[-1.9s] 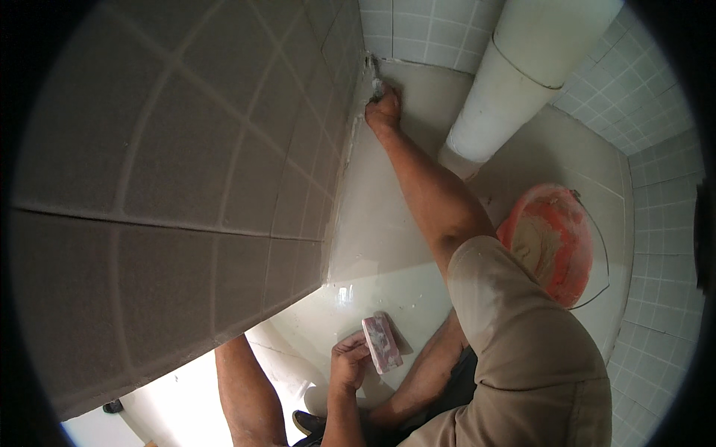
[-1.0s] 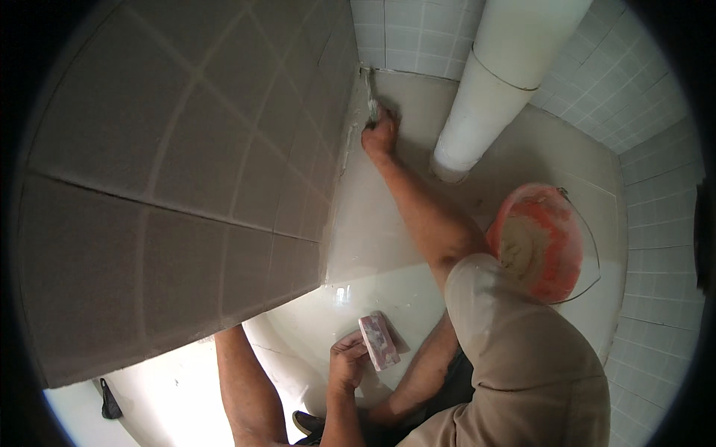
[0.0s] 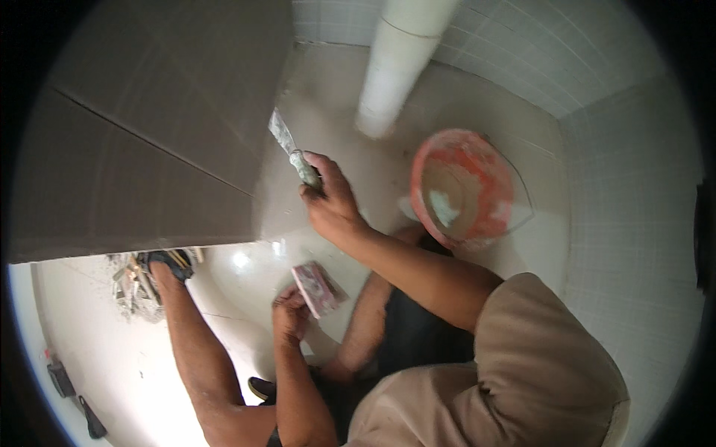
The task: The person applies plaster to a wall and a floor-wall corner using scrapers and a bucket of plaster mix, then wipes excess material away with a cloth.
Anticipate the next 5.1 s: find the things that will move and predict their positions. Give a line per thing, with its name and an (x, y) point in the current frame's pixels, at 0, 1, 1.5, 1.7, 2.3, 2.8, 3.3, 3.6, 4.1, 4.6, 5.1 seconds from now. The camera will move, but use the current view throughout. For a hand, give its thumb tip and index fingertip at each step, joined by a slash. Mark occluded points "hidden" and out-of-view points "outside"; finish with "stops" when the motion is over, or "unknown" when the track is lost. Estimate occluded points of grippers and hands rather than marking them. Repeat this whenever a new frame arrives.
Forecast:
green-handled metal putty knife: (294, 153) (468, 212) (456, 201) (468, 206) (409, 235) (360, 183) (343, 244) (344, 258) (383, 273) (363, 298) (367, 282)
pink rectangular grout float: (315, 289) (310, 288) (307, 291) (316, 285) (331, 266) (316, 265) (300, 246) (308, 258) (283, 293) (286, 304) (297, 306)
left hand: (304, 294)/(307, 283) (301, 293)/(302, 278) (300, 295)/(300, 282) (308, 293)/(309, 280) (318, 272)/(322, 249) (308, 271)/(305, 252) (285, 256)/(287, 227) (299, 270)/(294, 239) (273, 308)/(272, 271) (272, 312)/(280, 284) (279, 306)/(293, 282)
right hand: (305, 186)/(307, 156) (476, 213)/(473, 205) (476, 206)/(470, 195) (491, 209)/(478, 199) (442, 262)/(423, 237) (370, 211)/(365, 183) (366, 263)/(354, 238) (378, 279)/(357, 262) (411, 294)/(397, 272) (397, 311)/(384, 291) (399, 293)/(383, 277)

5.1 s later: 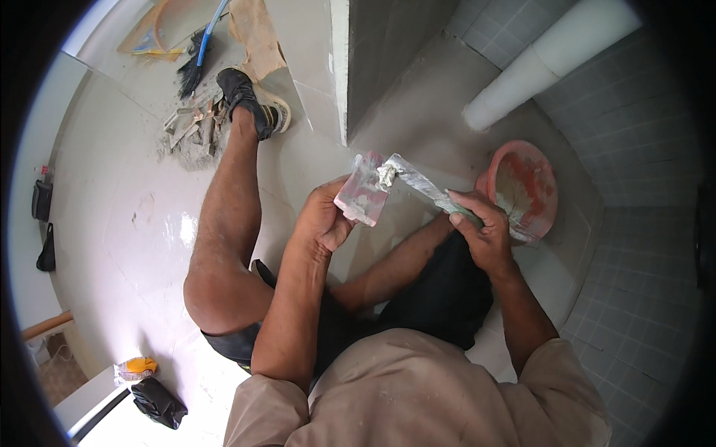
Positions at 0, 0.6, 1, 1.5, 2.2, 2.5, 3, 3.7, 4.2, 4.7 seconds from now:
green-handled metal putty knife: (436, 196) (427, 148) (454, 56) (437, 43) (439, 48) (440, 48) (438, 49) (429, 55) (442, 51) (428, 64)
pink rectangular grout float: (365, 190) (363, 190) (373, 214) stops
left hand: (353, 179)/(371, 171) (352, 185)/(354, 181) (361, 210)/(365, 205) (356, 217)/(360, 210) (356, 215)/(359, 209) (356, 217)/(359, 211) (355, 217)/(358, 210) (358, 214)/(362, 209) stops
right hand: (456, 217)/(451, 195) (439, 162)/(429, 155) (445, 62)/(449, 60) (424, 50)/(438, 48) (435, 54)/(441, 52) (436, 54)/(439, 50) (434, 54)/(438, 50) (421, 59)/(428, 53) (436, 55)/(441, 52) (424, 69)/(430, 65)

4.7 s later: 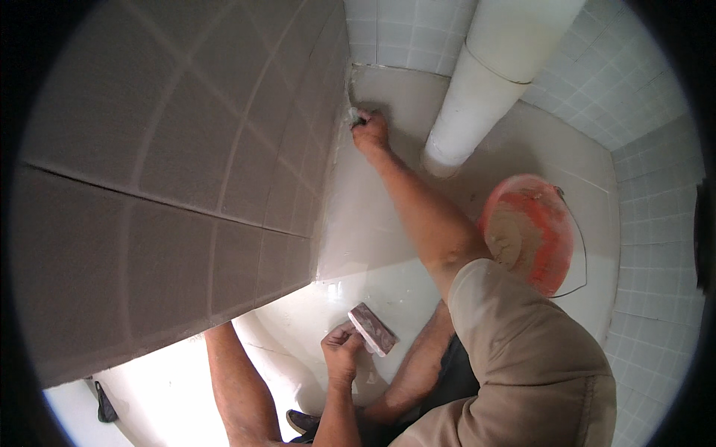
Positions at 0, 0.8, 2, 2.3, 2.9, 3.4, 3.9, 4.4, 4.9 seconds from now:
green-handled metal putty knife: (355, 115) (362, 86) (345, 127) (349, 125) (365, 96) (363, 89) (359, 109) (357, 119) (355, 125)
right hand: (353, 124)/(357, 114) (361, 93)/(363, 87) (348, 141)/(349, 129) (349, 137)/(351, 125) (366, 108)/(367, 100) (366, 99)/(366, 93) (360, 119)/(362, 106) (358, 131)/(359, 119) (356, 137)/(358, 123)

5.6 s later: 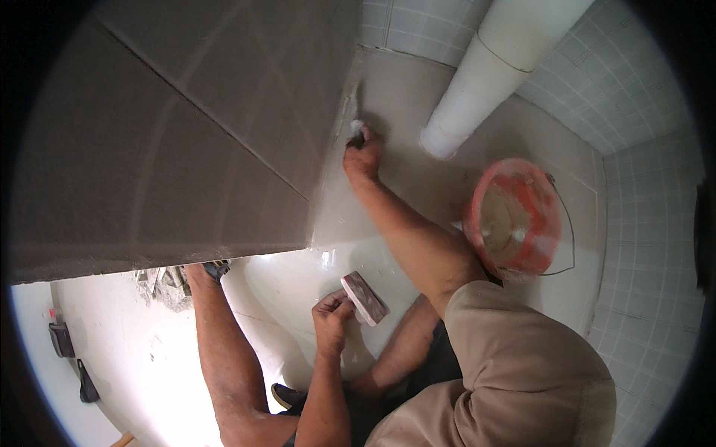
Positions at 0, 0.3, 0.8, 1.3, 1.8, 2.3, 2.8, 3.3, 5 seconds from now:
green-handled metal putty knife: (357, 126) (357, 88) (358, 78) (354, 92) (361, 108) (335, 140) (326, 196) (494, 230) (522, 258)
pink rectangular grout float: (364, 298) (362, 302) (358, 305) (359, 302) (367, 295) (360, 297) (357, 292) (346, 297) (402, 305)
left hand: (350, 300)/(354, 293) (347, 305)/(350, 297) (342, 308)/(345, 300) (345, 305)/(348, 296) (351, 298)/(356, 290) (346, 299)/(349, 291) (343, 298)/(346, 287) (336, 301)/(339, 285) (390, 316)/(404, 295)
right hand: (349, 137)/(356, 124) (356, 98)/(362, 87) (355, 88)/(357, 82) (353, 106)/(355, 94) (357, 118)/(362, 105) (330, 154)/(338, 135) (322, 213)/(328, 187) (507, 264)/(505, 223) (467, 290)/(453, 276)

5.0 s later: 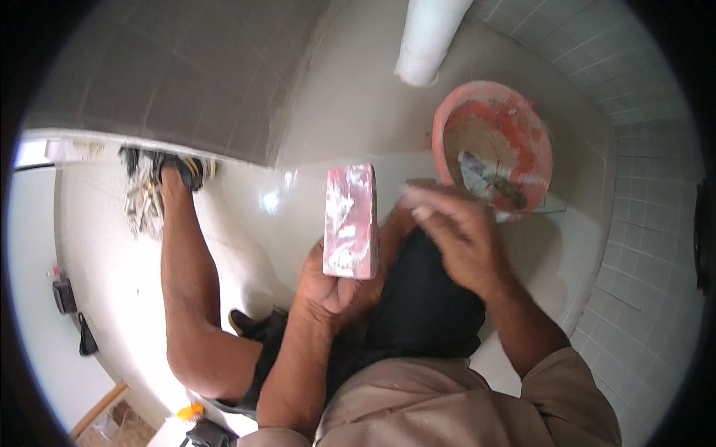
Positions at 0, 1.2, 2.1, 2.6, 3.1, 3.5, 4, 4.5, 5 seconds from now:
pink rectangular grout float: (350, 221) outside (365, 5) outside outside (363, 2) outside (369, 0) (346, 18)
left hand: (334, 231)/(355, 212) (342, 202)/(337, 190) (346, 203)/(340, 190) (351, 201)/(346, 187) (350, 203)/(345, 187) (347, 201)/(341, 187) (350, 198)/(346, 185) (348, 201)/(344, 189) (341, 203)/(337, 190)
right hand: (418, 208)/(403, 189) outside outside outside outside outside outside outside (357, 6)/(352, 6)

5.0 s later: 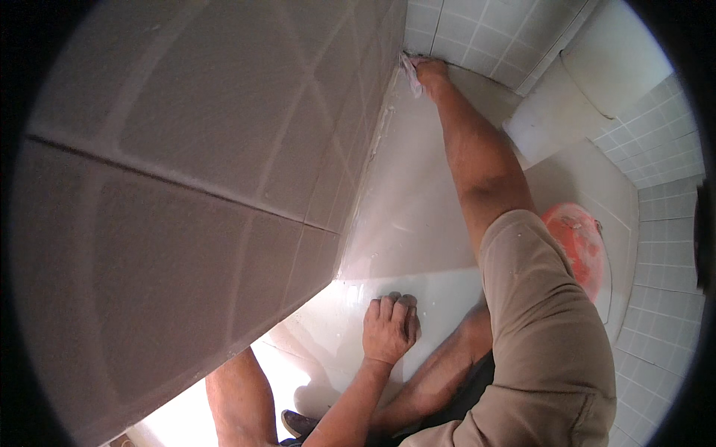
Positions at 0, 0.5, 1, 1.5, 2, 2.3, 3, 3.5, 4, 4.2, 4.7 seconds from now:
pink rectangular grout float: (412, 75) (431, 81) (420, 103) (431, 71) (423, 76) (405, 101) (412, 125) (406, 151) (388, 195) (378, 212) (377, 247)
left hand: (416, 310)/(415, 298) (422, 307)/(422, 296) (422, 307)/(416, 297) (424, 308)/(422, 298) (423, 308)/(422, 297) (417, 307)/(412, 296) (420, 303)/(414, 294) (422, 303)/(414, 294) (417, 309)/(415, 301) (407, 331)/(403, 322) (370, 381)/(369, 374)
right hand: (425, 63)/(418, 61) (428, 73)/(419, 67) (424, 96)/(413, 87) (440, 56)/(435, 60) (428, 61)/(426, 64) (410, 85)/(405, 83) (421, 115)/(411, 107) (411, 137)/(400, 129) (398, 185)/(387, 171) (388, 202)/(376, 186) (385, 243)/(370, 228)

